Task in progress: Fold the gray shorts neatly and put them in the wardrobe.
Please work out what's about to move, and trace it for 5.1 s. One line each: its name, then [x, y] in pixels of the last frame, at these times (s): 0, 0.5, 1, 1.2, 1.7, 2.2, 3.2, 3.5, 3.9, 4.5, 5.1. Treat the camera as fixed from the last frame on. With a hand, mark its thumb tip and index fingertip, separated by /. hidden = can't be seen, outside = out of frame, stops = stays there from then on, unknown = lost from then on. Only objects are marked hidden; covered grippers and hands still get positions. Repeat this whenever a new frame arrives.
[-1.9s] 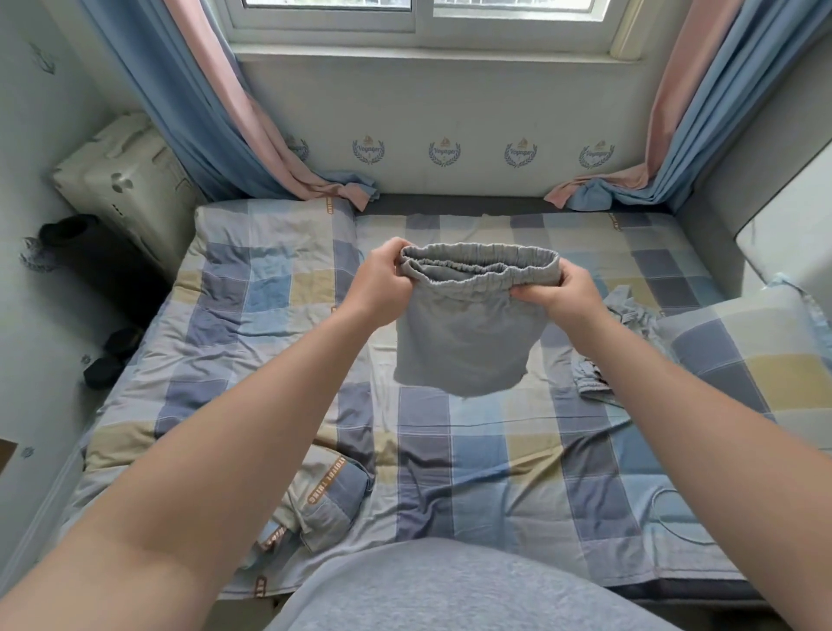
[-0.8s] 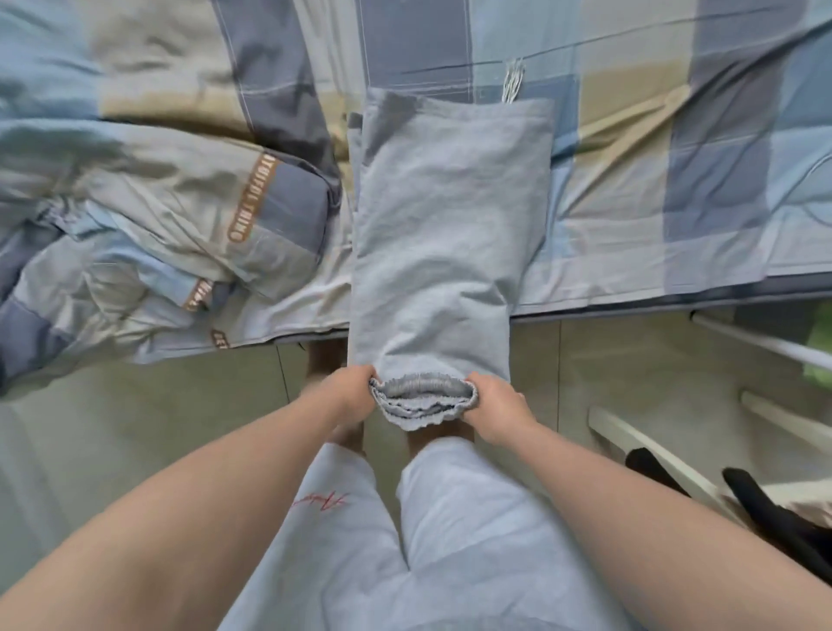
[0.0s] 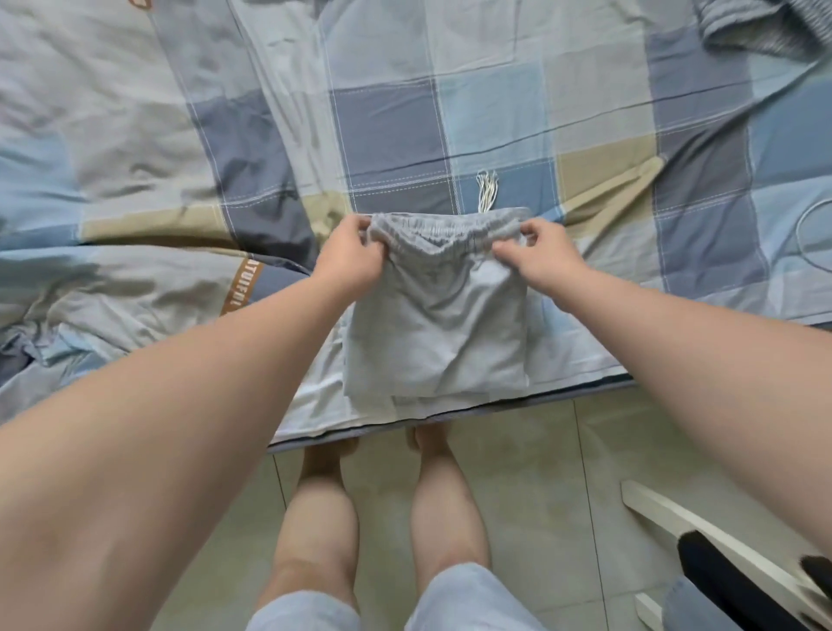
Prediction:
gray shorts with white drawstring: [439, 306] [439, 299] [426, 366] [401, 455] outside hidden hidden hidden outside outside outside
left hand: [378, 238]/[376, 230] [397, 285]/[342, 276] [378, 349]/[355, 349] [351, 409]/[308, 390] outside/[402, 625] unknown
right hand: [492, 244]/[509, 233] [490, 284]/[522, 282] [471, 367]/[478, 367] [467, 439]/[471, 443] outside unknown

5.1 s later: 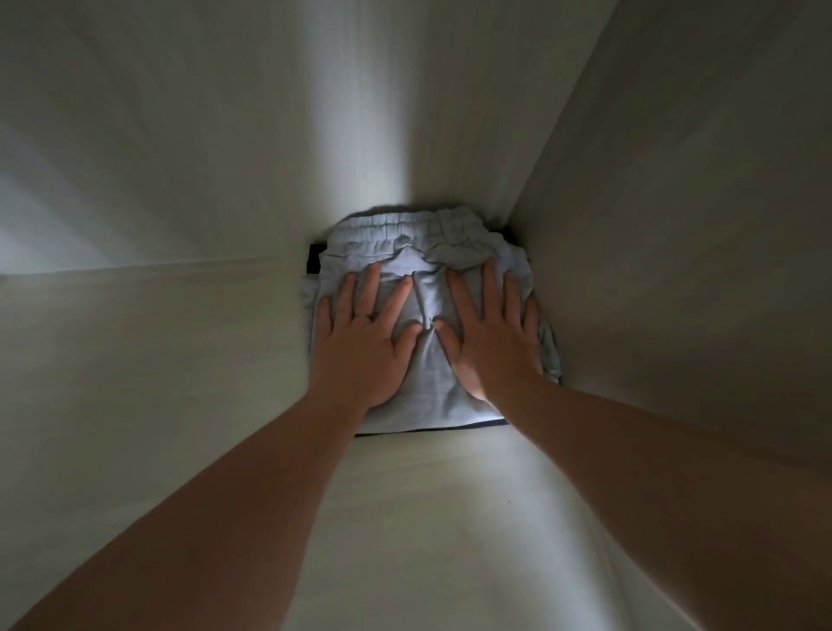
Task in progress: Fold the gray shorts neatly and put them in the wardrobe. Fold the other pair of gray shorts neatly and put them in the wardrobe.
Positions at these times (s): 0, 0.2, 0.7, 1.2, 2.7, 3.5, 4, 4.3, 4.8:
left hand: [413, 325]/[401, 278] [416, 364]/[391, 309] [398, 625]/[376, 529] [338, 484]/[378, 412] unknown
right hand: [438, 319]/[460, 267] [450, 357]/[470, 300] [486, 598]/[497, 511] [461, 479]/[473, 412] unknown

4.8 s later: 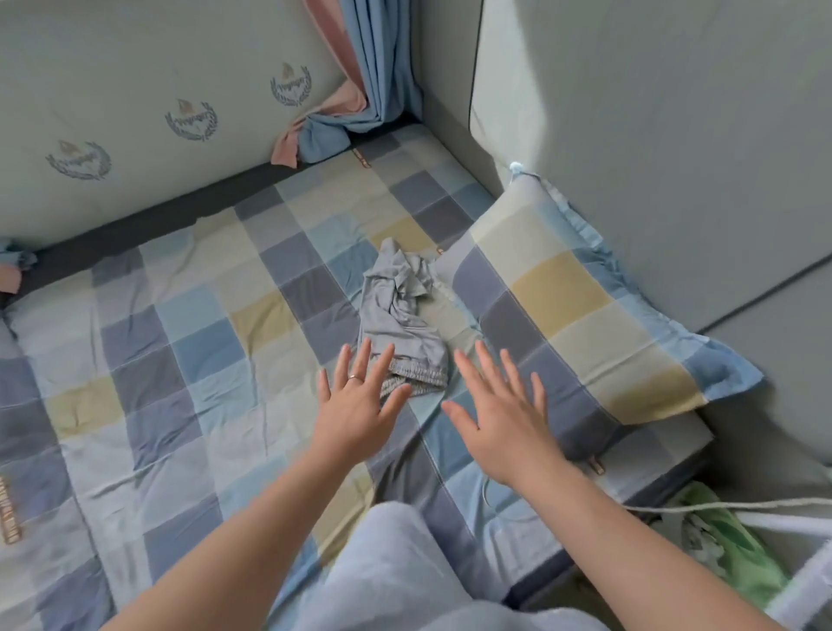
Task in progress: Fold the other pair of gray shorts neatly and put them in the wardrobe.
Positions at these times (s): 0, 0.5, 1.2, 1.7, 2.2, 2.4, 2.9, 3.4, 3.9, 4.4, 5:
heather gray shorts: [402, 316] [402, 316] [402, 316] [399, 314] [408, 355] [411, 370] [433, 590] hidden hidden hidden hidden
left hand: [406, 383]/[389, 342] [394, 309]/[384, 288] [386, 284]/[382, 269] [382, 279]/[383, 267] [389, 343]/[391, 328] [389, 390]/[397, 377] [317, 502]/[338, 477] outside unknown
right hand: [447, 396]/[459, 343] [415, 307]/[423, 286] [383, 265]/[387, 242] [398, 264]/[404, 267] [421, 335]/[421, 345] [435, 368]/[438, 381] [510, 380]/[513, 405] outside unknown

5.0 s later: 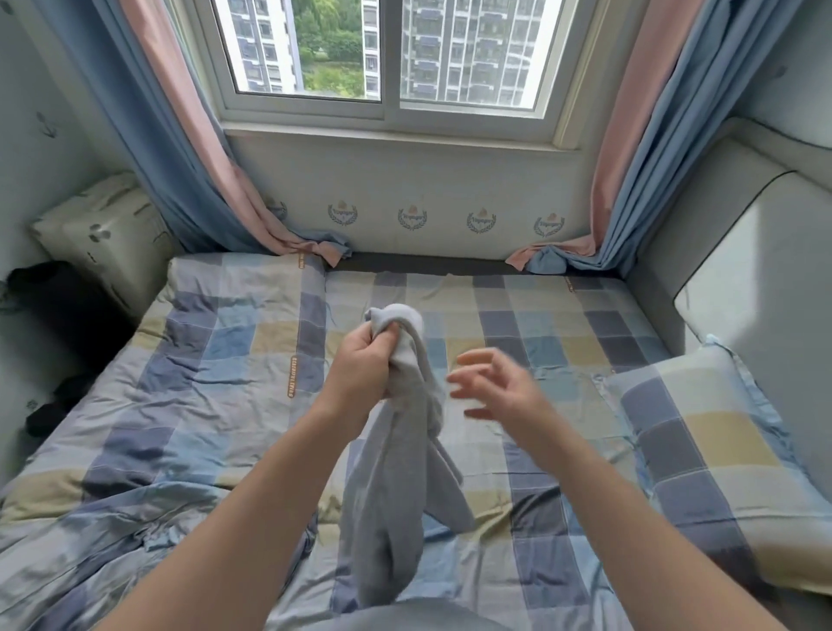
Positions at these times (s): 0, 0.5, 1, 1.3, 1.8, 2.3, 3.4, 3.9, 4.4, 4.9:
heather gray shorts: [400, 455] [406, 426] [459, 442] [500, 476] [437, 458] [356, 500] [433, 478] [427, 496] [419, 506] [419, 471]
left hand: [393, 326]/[409, 339] [355, 310]/[369, 315] [437, 386]/[428, 379] [470, 467]/[473, 438] [398, 419]/[389, 432] [399, 426]/[405, 432] [339, 435]/[355, 422] [272, 473]/[288, 465] [292, 463]/[298, 453] [290, 428]/[298, 409]
right hand: [449, 377]/[453, 370] [469, 445]/[463, 449] [492, 387]/[485, 390] [488, 346]/[474, 352] [543, 377]/[524, 381] [484, 412]/[477, 403] [476, 416]/[482, 415] [577, 462]/[561, 448] [549, 454]/[540, 440] [531, 416]/[529, 405]

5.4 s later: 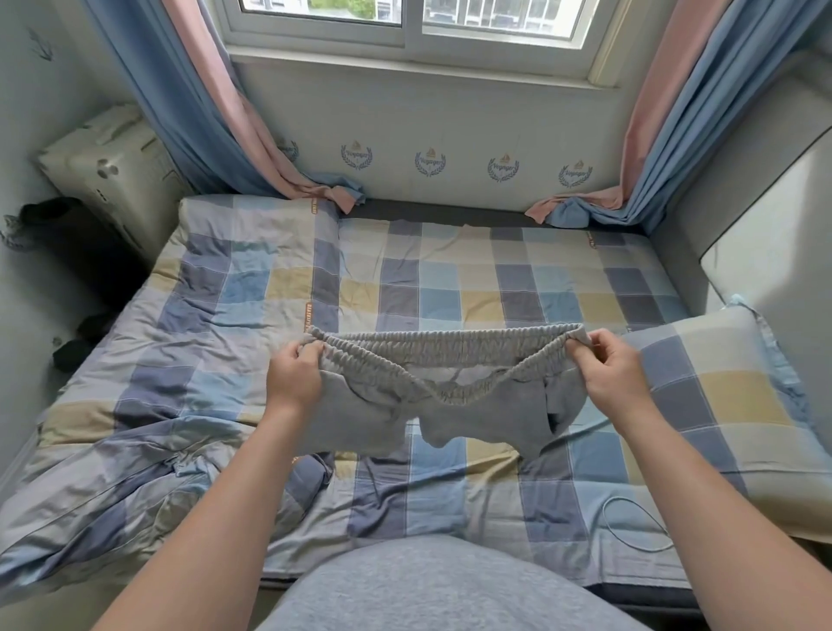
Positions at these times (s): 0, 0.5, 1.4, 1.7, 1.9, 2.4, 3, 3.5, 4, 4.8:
heather gray shorts: [442, 393] [445, 432] [440, 424] [457, 445] [469, 457] [509, 361] [506, 362] [473, 475] [474, 521] [470, 489]
left hand: [317, 346]/[325, 358] [384, 349]/[403, 351] [426, 369]/[438, 342] [423, 396]/[432, 374] [413, 418]/[424, 402] [455, 327]/[466, 318] [465, 386]/[470, 376] [439, 584]/[446, 572] [447, 615]/[452, 614] [442, 466]/[410, 456]
right hand: [567, 339]/[575, 359] [511, 363]/[509, 361] [498, 371]/[499, 336] [489, 416]/[474, 400] [496, 435]/[486, 417] [531, 331]/[533, 312] [537, 390]/[534, 366] [511, 592]/[495, 571] [512, 626]/[507, 619] [493, 459]/[513, 448]

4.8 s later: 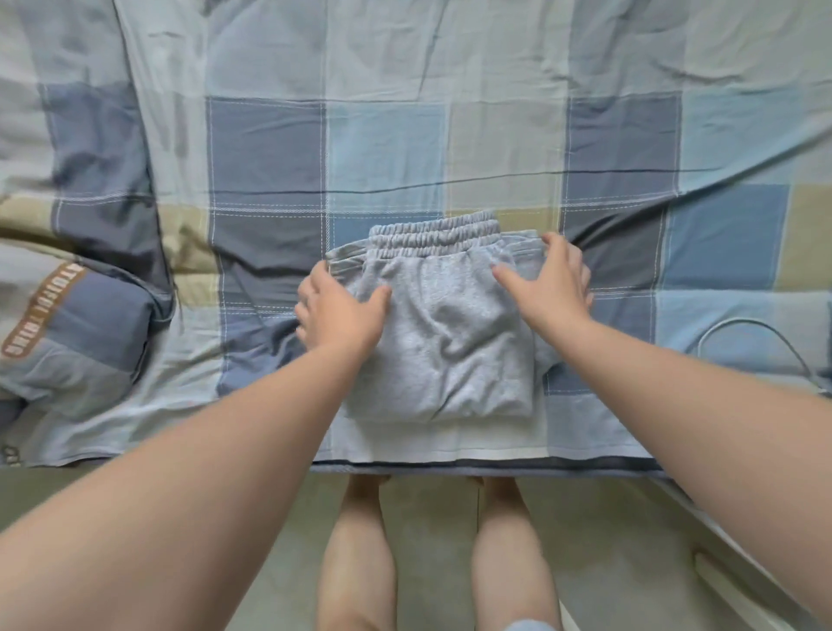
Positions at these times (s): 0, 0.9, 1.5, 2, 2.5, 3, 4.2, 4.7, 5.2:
heather gray shorts: [442, 323] [419, 495] hidden hidden hidden hidden outside outside outside
left hand: [385, 284]/[320, 264] [358, 451]/[331, 438] unknown
right hand: [496, 264]/[545, 234] [480, 487]/[499, 476] unknown

